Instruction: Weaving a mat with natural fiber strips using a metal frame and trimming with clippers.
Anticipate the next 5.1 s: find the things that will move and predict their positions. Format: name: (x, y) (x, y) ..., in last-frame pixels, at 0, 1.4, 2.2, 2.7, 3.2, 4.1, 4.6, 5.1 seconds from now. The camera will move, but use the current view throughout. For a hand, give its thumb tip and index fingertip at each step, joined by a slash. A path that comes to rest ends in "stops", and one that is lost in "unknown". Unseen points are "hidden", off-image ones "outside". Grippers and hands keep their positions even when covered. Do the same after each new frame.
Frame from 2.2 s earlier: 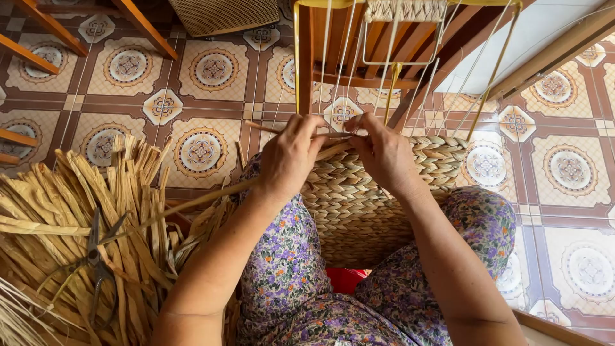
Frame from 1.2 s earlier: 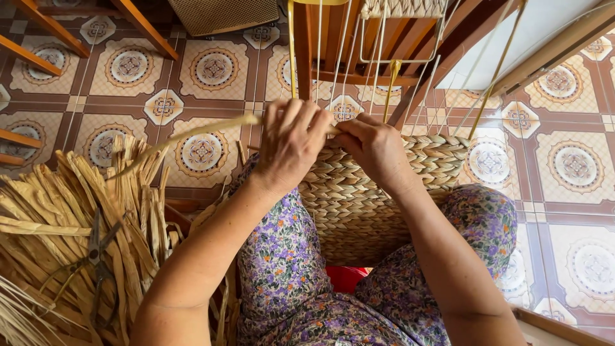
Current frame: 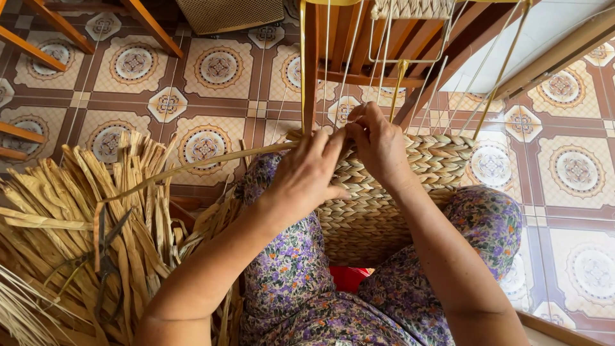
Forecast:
long dried fiber strip: (202, 163) (259, 192) (250, 196) (247, 200) (253, 196) (241, 134) (221, 204) (198, 133)
tapered dried fiber strip: hidden hidden (137, 163) (146, 181) (129, 55) hidden hidden hidden
left hand: (325, 150)/(325, 133) (301, 134)/(296, 135) (143, 186)/(142, 201) (133, 139)/(133, 138) (330, 91)/(321, 84) (331, 135)/(326, 133) (321, 145)/(321, 131) (311, 132)/(307, 127)
right hand: (353, 120)/(357, 115) (334, 128)/(342, 124) (334, 128)/(340, 124) (333, 129)/(339, 125) (338, 128)/(346, 125) (345, 156)/(345, 152) (344, 115)/(351, 118) (318, 134)/(323, 130)

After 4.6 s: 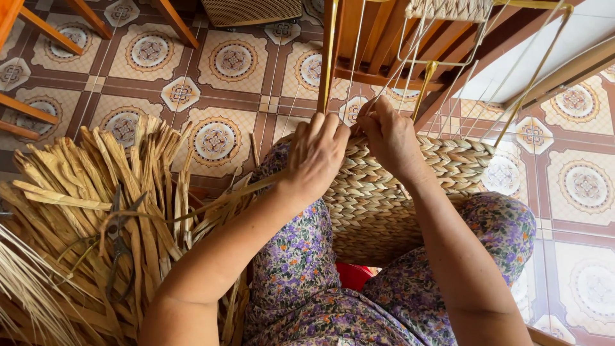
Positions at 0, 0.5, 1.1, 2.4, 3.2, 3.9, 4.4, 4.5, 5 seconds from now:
long dried fiber strip: (235, 195) (220, 122) (208, 60) (198, 164) (221, 165) (225, 170) (256, 171) (266, 203) (253, 194)
tapered dried fiber strip: hidden hidden hidden hidden (303, 46) (401, 52) (212, 133) (213, 141) (213, 141)
left hand: (338, 142)/(339, 129) (331, 128)/(327, 124) (311, 93)/(329, 100) (312, 138)/(300, 134) (324, 107)/(337, 112) (309, 109)/(309, 111) (239, 140)/(253, 152) (262, 154)/(270, 160) (324, 168)/(315, 141)
right hand: (364, 114)/(371, 118) (338, 131)/(342, 128) (350, 118)/(348, 118) (326, 137)/(326, 130) (332, 112)/(342, 116) (337, 118)/(340, 109) (334, 95)/(330, 91) (309, 107)/(308, 102) (341, 105)/(354, 112)

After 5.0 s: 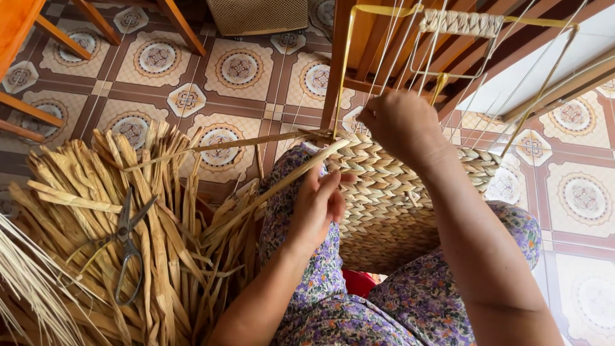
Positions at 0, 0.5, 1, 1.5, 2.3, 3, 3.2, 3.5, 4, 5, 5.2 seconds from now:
long dried fiber strip: (264, 197) (269, 190) (262, 192) (263, 190) (259, 189) (262, 199) (257, 191) (246, 176) (241, 111) (234, 195) (249, 218)
tapered dried fiber strip: (226, 145) (226, 145) (226, 145) (226, 145) (226, 145) (221, 145) (218, 140) (219, 112) (211, 106) (414, 106) (374, 226)
left hand: (335, 172)/(325, 146) (327, 151)/(341, 146) (325, 152)/(339, 155) (324, 152)/(338, 157) (323, 151)/(337, 156) (331, 153)/(334, 148) (329, 146)/(330, 141) (323, 136)/(328, 135) (327, 119)/(329, 122) (329, 132)/(330, 127) (331, 137)/(341, 124)
right hand: (352, 111)/(364, 119) (350, 119)/(357, 126) (363, 121)/(374, 126) (386, 118)/(390, 126) (389, 122)/(394, 131) (311, 128)/(321, 128) (309, 125)/(316, 122) (304, 124)/(308, 117) (318, 120)/(315, 110) (368, 165)/(363, 159) (361, 201)/(352, 193)

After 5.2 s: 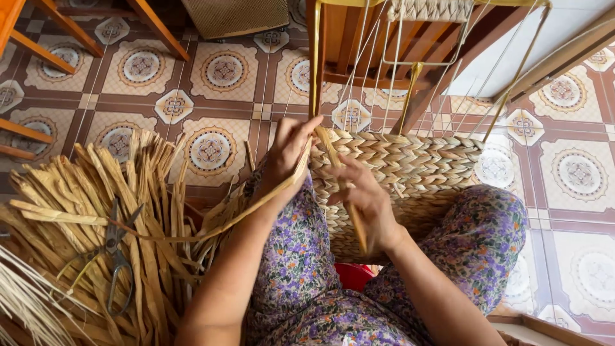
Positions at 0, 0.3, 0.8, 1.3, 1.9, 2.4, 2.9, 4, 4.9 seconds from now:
long dried fiber strip: (231, 223) (233, 214) (411, 114) (410, 146) (436, 122) (469, 167) (461, 192) (466, 119) (411, 209)
tapered dried fiber strip: (356, 221) (329, 254) (321, 257) (320, 257) (307, 258) (310, 258) (471, 176) (416, 167) (457, 149)
left hand: (308, 134)/(316, 121) (321, 130)/(328, 127) (324, 130)/(325, 125) (318, 133)/(319, 126) (327, 114)/(326, 121) (325, 112)/(330, 115) (324, 117)/(327, 121) (341, 130)/(344, 120) (348, 121)/(350, 122)
right hand: (343, 196)/(332, 190) (360, 195)/(353, 183) (430, 118)/(401, 109) (326, 109)/(332, 115) (384, 144)/(377, 151) (366, 133)/(367, 128) (365, 143)/(359, 142) (382, 124)/(374, 121) (392, 137)/(398, 129)

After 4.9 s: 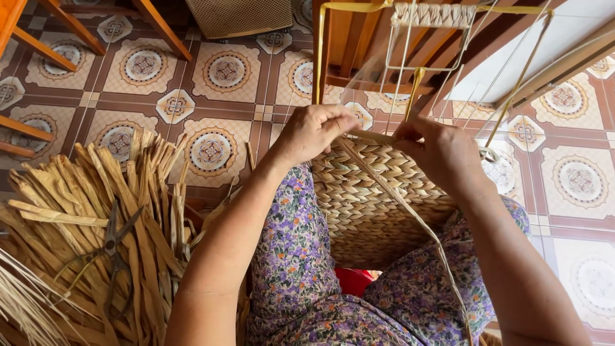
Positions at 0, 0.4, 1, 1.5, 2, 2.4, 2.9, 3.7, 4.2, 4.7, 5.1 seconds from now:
long dried fiber strip: (413, 213) (411, 210) (449, 77) (421, 172) (427, 167) (457, 67) (414, 180) (449, 143) (462, 180) (506, 165) (488, 171)
tapered dried fiber strip: (461, 154) (459, 148) (453, 172) (455, 150) (452, 154) (474, 171) (476, 185) (464, 158) (456, 142) (438, 190) (440, 186)
left hand: (352, 124)/(354, 125) (345, 120)/(333, 106) (348, 130)/(346, 123) (358, 131)/(361, 129) (363, 126)/(358, 117) (361, 135)/(358, 134) (367, 132)/(367, 135) (380, 140)/(377, 131) (370, 132)/(370, 129) (384, 134)/(385, 134) (381, 127)/(377, 114)
right hand: (396, 140)/(402, 133) (389, 152)/(404, 146) (369, 126)/(370, 127) (400, 134)/(404, 126) (393, 163)/(403, 150) (382, 128)/(383, 132) (411, 135)/(403, 129) (422, 147)/(425, 148) (427, 104)/(419, 106) (429, 143)/(439, 134) (425, 147)/(445, 152)

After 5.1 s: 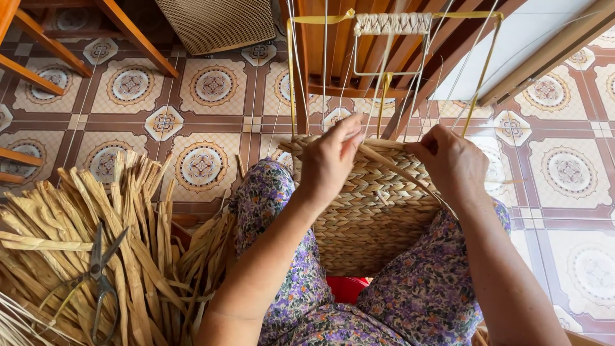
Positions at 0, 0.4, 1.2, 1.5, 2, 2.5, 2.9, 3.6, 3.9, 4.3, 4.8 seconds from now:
long dried fiber strip: (471, 168) (444, 148) (428, 160) (420, 158) (428, 160) (422, 161) (421, 164) stops
tapered dried fiber strip: (423, 187) (425, 163) (430, 121) (407, 105) (486, 118) (487, 146) (485, 153) (481, 154) stops
dried fiber strip: hidden hidden hidden hidden hidden hidden hidden hidden (186, 247) (182, 229) (303, 186)
left hand: (361, 132)/(356, 120) (376, 150)/(375, 146) (365, 130)/(367, 134) (370, 138)/(369, 139) (282, 111)/(271, 93) (285, 122)/(306, 136) (284, 123)/(303, 138) (204, 163)/(200, 150) (187, 251)/(184, 246) (181, 225)/(186, 229) (353, 159)/(355, 163)
right hand: (408, 149)/(428, 152) (404, 148)/(411, 144) (396, 111)/(395, 97) (411, 125)/(404, 129) (476, 128)/(467, 126) (479, 139)/(477, 134) (479, 147)/(478, 144) stops

